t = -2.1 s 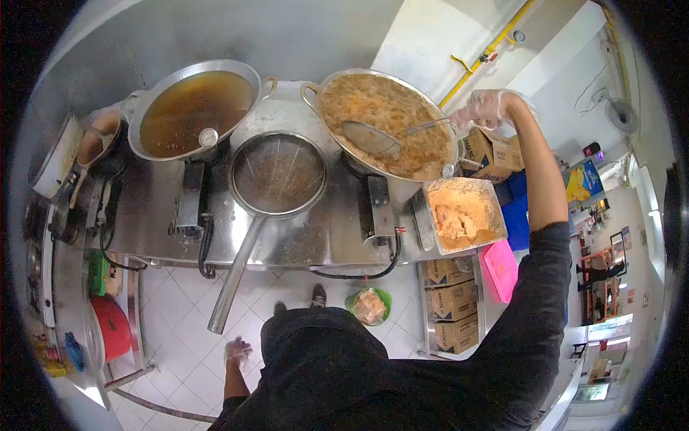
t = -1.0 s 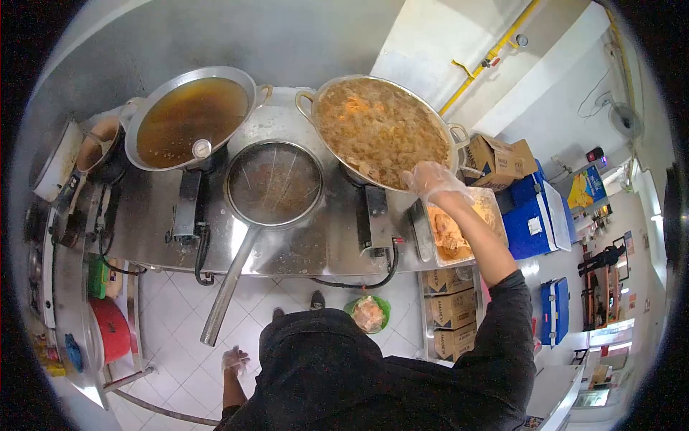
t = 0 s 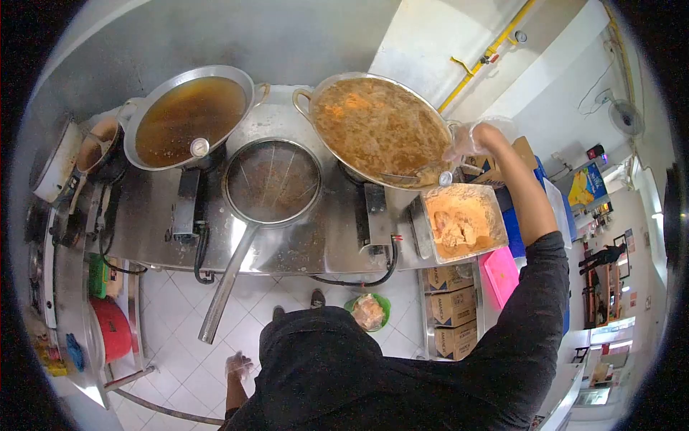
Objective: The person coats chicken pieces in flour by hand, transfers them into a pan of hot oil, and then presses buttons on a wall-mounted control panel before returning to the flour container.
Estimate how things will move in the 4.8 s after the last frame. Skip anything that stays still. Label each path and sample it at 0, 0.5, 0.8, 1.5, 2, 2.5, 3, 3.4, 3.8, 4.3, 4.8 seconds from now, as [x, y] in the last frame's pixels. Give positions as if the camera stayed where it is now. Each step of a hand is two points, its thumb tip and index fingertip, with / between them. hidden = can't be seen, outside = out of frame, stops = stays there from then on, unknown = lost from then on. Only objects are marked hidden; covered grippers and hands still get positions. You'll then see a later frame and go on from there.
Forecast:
wire mesh skimmer: [403, 178] [411, 174] [407, 164] [413, 168] [423, 171] [423, 152] [375, 115] [269, 182] [274, 186] stops
left hand: [242, 351]/[245, 357] [240, 344]/[244, 349] [239, 343]/[244, 349] [243, 349]/[247, 355] [240, 345]/[245, 351] [248, 373]/[242, 371] [233, 353]/[239, 359] [225, 352]/[228, 357] [241, 371]/[237, 370] [240, 342]/[243, 350] [312, 343]/[311, 348]
right hand: [447, 161]/[455, 158] [425, 179]/[435, 181] [422, 170]/[435, 176] [432, 182]/[446, 191] [464, 163]/[473, 153] [455, 143]/[456, 132] [431, 193]/[449, 202] [296, 246]/[307, 251] [353, 256]/[349, 260] [387, 340]/[391, 339] [426, 363]/[423, 365]

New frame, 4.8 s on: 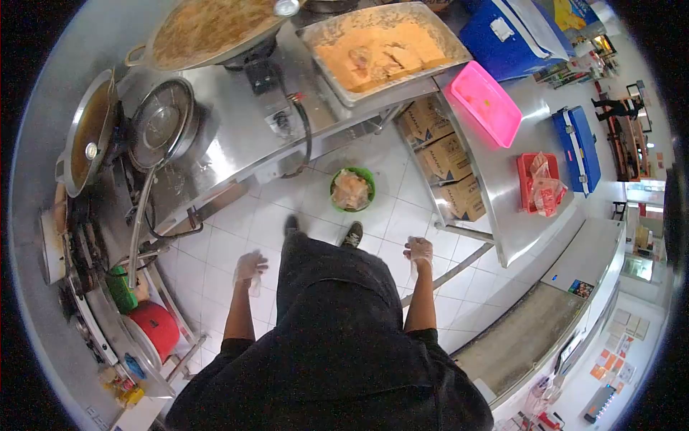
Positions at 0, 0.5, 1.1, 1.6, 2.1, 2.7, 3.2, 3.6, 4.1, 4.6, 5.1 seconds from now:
bunch of floured chicken pieces: [378, 62] [378, 62] [378, 62] [390, 63] [397, 73] [390, 70] [395, 68] [385, 60] [392, 66] [383, 50] [386, 64]
left hand: [256, 250]/[261, 255] [348, 185]/[346, 192] [341, 55]/[334, 51] [373, 33]/[370, 38] [378, 59]/[373, 48] [362, 46]/[354, 41] [387, 49]/[381, 49] [378, 54]/[366, 50] [375, 41]/[364, 45] [391, 28]/[371, 29] [370, 43]/[359, 47]
right hand: [409, 236]/[408, 239] [435, 189]/[432, 192] [414, 28]/[416, 31] [376, 36]/[372, 40] [399, 47]/[399, 47] [384, 35]/[385, 38] [402, 48]/[395, 44] [399, 50]/[393, 42] [399, 44]/[393, 38] [397, 50]/[386, 44] [392, 44]/[384, 42]

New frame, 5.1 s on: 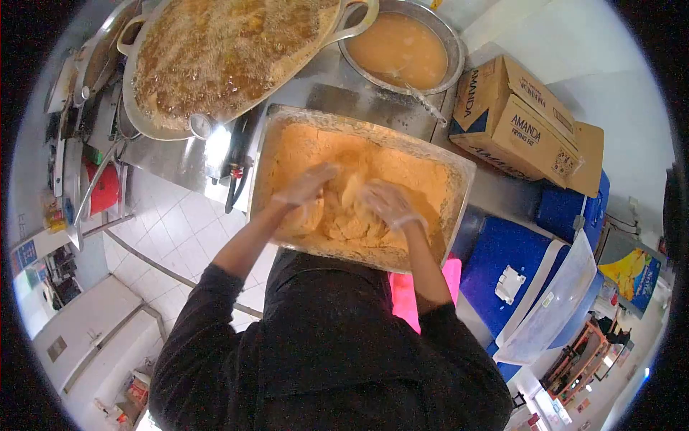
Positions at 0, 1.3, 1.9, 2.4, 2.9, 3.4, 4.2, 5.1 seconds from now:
bunch of floured chicken pieces: [349, 203] [351, 192] [349, 208] [350, 183] [347, 194] [364, 206] [390, 195] [382, 181]
left hand: [334, 182]/[335, 165] [356, 186]/[346, 165] [338, 189]/[343, 162] [350, 205]/[342, 180] [335, 169]/[332, 144] [352, 190]/[353, 171] [365, 172]/[375, 166] [354, 174]/[347, 153]
right hand: [366, 197]/[374, 178] [350, 198]/[363, 186] [364, 192]/[374, 173] [352, 211]/[363, 181] [360, 182]/[371, 156] [400, 214]/[397, 193] [394, 211]/[396, 196] [409, 199]/[416, 180]

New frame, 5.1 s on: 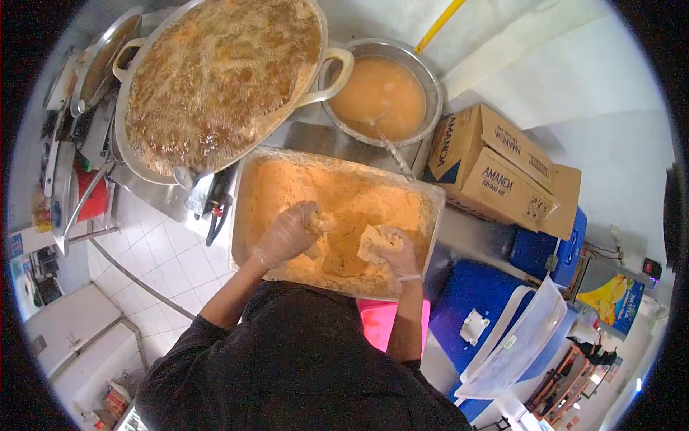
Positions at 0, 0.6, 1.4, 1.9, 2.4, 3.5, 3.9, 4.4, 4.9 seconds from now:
bunch of floured chicken pieces: [350, 233] [403, 102] hidden hidden hidden hidden hidden hidden hidden
handful of floured chicken pieces: hidden hidden [309, 233] [303, 238] [356, 249] [401, 101] [400, 110] [394, 115] [394, 115]
left hand: [322, 229]/[317, 208] [387, 101]/[386, 94] [296, 238]/[300, 224] [273, 245]/[268, 228] [288, 228]/[295, 210] [386, 110]/[379, 99] [372, 115]/[369, 100] [269, 247]/[260, 231] [263, 251]/[257, 244]
right hand: [375, 249]/[383, 232] [403, 103]/[409, 93] [332, 241]/[332, 225] [326, 267]/[322, 257] [357, 266]/[353, 247] [407, 98]/[413, 88] [408, 109]/[413, 105] [307, 221]/[303, 196] [308, 249]/[306, 234]

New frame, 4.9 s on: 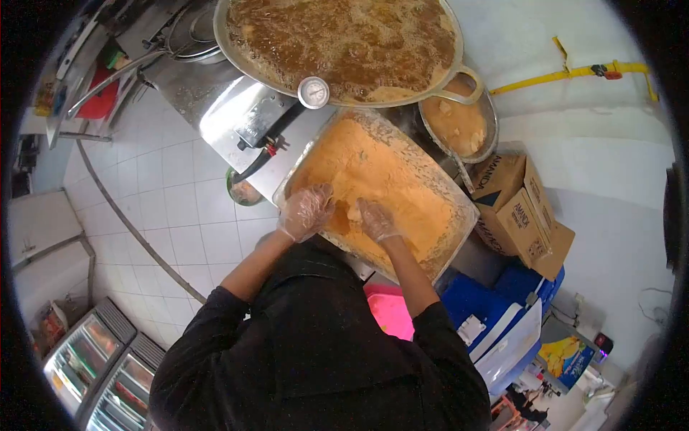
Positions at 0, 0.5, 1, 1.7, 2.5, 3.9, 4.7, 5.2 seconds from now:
small metal strainer ladle: [453, 153] [453, 153] [453, 153] [453, 153] [453, 153] [460, 109] [470, 119] [517, 114]
bunch of floured chicken pieces: hidden hidden hidden hidden hidden [440, 103] [453, 108] [502, 93]
left hand: [331, 204]/[324, 195] [334, 209]/[327, 200] [339, 217]/[329, 202] [336, 216]/[325, 207] [338, 218]/[330, 209] [336, 221]/[329, 212] [336, 236]/[325, 231] [336, 235]/[325, 229]
right hand: [360, 218]/[362, 205] [436, 216]/[443, 209] [470, 106]/[471, 103] [387, 221]/[391, 214] [407, 192]/[409, 190] [451, 160]/[452, 163] [466, 169]/[457, 181] [497, 172]/[487, 182]

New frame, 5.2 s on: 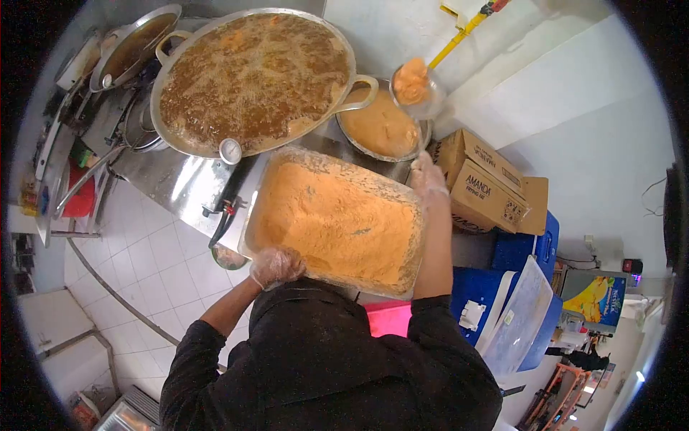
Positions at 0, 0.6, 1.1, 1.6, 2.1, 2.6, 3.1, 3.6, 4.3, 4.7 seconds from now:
rectangular metal flour tray: [335, 222] [334, 222] [358, 216] [358, 224] [361, 217] [363, 213] [359, 212] stops
small metal strainer ladle: [418, 93] [390, 121] [395, 123] [378, 186] [412, 181] [411, 130] [403, 131] [396, 132] [370, 111] [375, 105]
bunch of floured chicken pieces: [410, 82] [383, 112] [391, 110] [372, 176] [342, 214] stops
left hand: [301, 265]/[290, 263] [301, 265]/[295, 255] [323, 248]/[318, 243] [315, 226]/[319, 217] [314, 235]/[325, 226] [315, 235]/[327, 221] [316, 237]/[328, 225] [316, 237]/[324, 226] [318, 236]/[324, 226] [324, 233]/[323, 226]
right hand: [423, 153]/[417, 167] [400, 174]/[398, 190] [402, 178]/[401, 191] [387, 266]/[386, 278] [415, 265]/[409, 269] [437, 126]/[442, 127] [440, 166]/[447, 171] [426, 162]/[438, 174] [396, 147]/[393, 157] [393, 146]/[394, 156]

